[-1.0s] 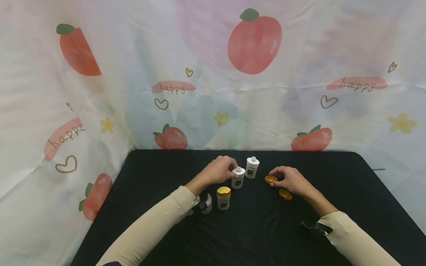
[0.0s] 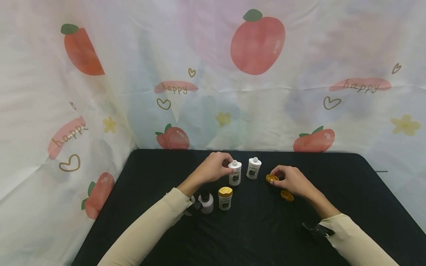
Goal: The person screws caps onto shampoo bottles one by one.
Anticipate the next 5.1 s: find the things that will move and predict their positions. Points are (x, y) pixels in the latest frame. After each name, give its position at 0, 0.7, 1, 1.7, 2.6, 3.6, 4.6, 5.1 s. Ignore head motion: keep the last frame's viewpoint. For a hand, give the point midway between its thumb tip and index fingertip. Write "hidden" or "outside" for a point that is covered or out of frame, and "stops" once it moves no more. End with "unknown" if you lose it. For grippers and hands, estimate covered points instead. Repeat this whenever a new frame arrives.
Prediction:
white shampoo bottle: (235, 174) (221, 163) (216, 163) (216, 163) (216, 161) (223, 166) (226, 167) (227, 166)
gold bottle cap: (272, 179) (270, 171) (270, 167) (263, 163) (258, 161) (249, 157) (244, 154) (242, 150)
left hand: (242, 168) (227, 157) (224, 154) (223, 153) (224, 152) (232, 166) stops
right hand: (278, 179) (275, 171) (274, 167) (268, 162) (263, 160) (255, 158) (250, 156) (249, 150)

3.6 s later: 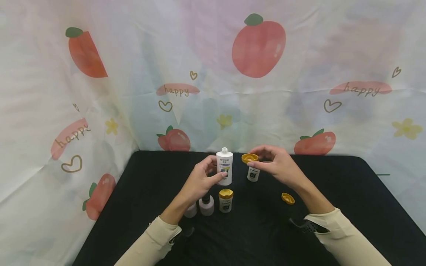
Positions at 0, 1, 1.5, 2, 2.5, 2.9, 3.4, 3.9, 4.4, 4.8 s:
gold bottle cap: (250, 159) (245, 156) (243, 152) (237, 147) (237, 147) (235, 149) stops
right hand: (256, 160) (251, 157) (249, 152) (246, 148) (245, 147) (244, 149) (243, 151) (246, 152) stops

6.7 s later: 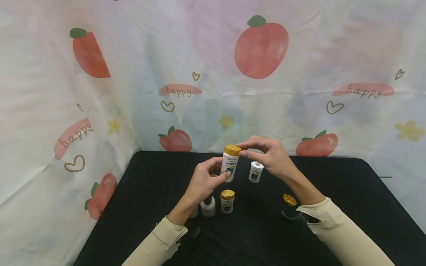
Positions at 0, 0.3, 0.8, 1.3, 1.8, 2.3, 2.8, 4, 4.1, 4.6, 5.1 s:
gold bottle cap: (232, 150) (233, 150) (233, 150) (234, 151) (234, 152) (232, 151) (232, 149) (237, 156) stops

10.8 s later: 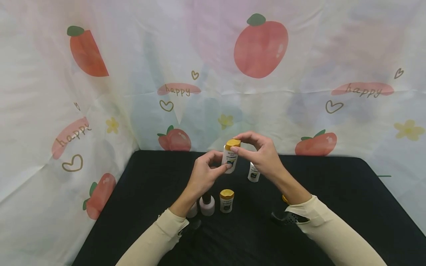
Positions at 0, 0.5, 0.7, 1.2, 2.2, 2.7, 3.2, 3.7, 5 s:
white shampoo bottle: (229, 159) (229, 158) (229, 159) (229, 159) (231, 161) (229, 161) (231, 163) (234, 169) (242, 186)
gold bottle cap: (233, 144) (233, 142) (234, 143) (234, 143) (235, 145) (233, 147) (234, 149) (235, 156) (243, 173)
left hand: (237, 161) (236, 160) (237, 160) (237, 161) (238, 162) (237, 162) (240, 163) (243, 161) (251, 177)
right hand: (241, 145) (241, 144) (240, 144) (241, 144) (242, 145) (240, 147) (241, 149) (242, 156) (250, 173)

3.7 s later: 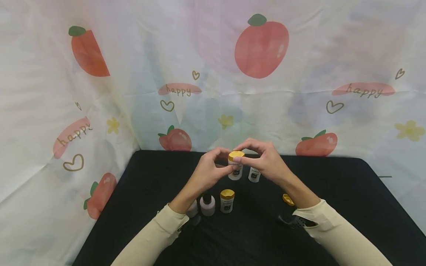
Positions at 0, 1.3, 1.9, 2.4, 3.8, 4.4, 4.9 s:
white shampoo bottle: (235, 169) (242, 186) (244, 194) (245, 197) (245, 203) stops
gold bottle cap: (236, 156) (244, 173) (245, 180) (246, 185) (246, 191) stops
left hand: (244, 161) (252, 177) (252, 186) (252, 190) (253, 195) (253, 183) (254, 171)
right hand: (243, 156) (251, 172) (251, 180) (251, 185) (254, 190) (267, 183) (277, 186)

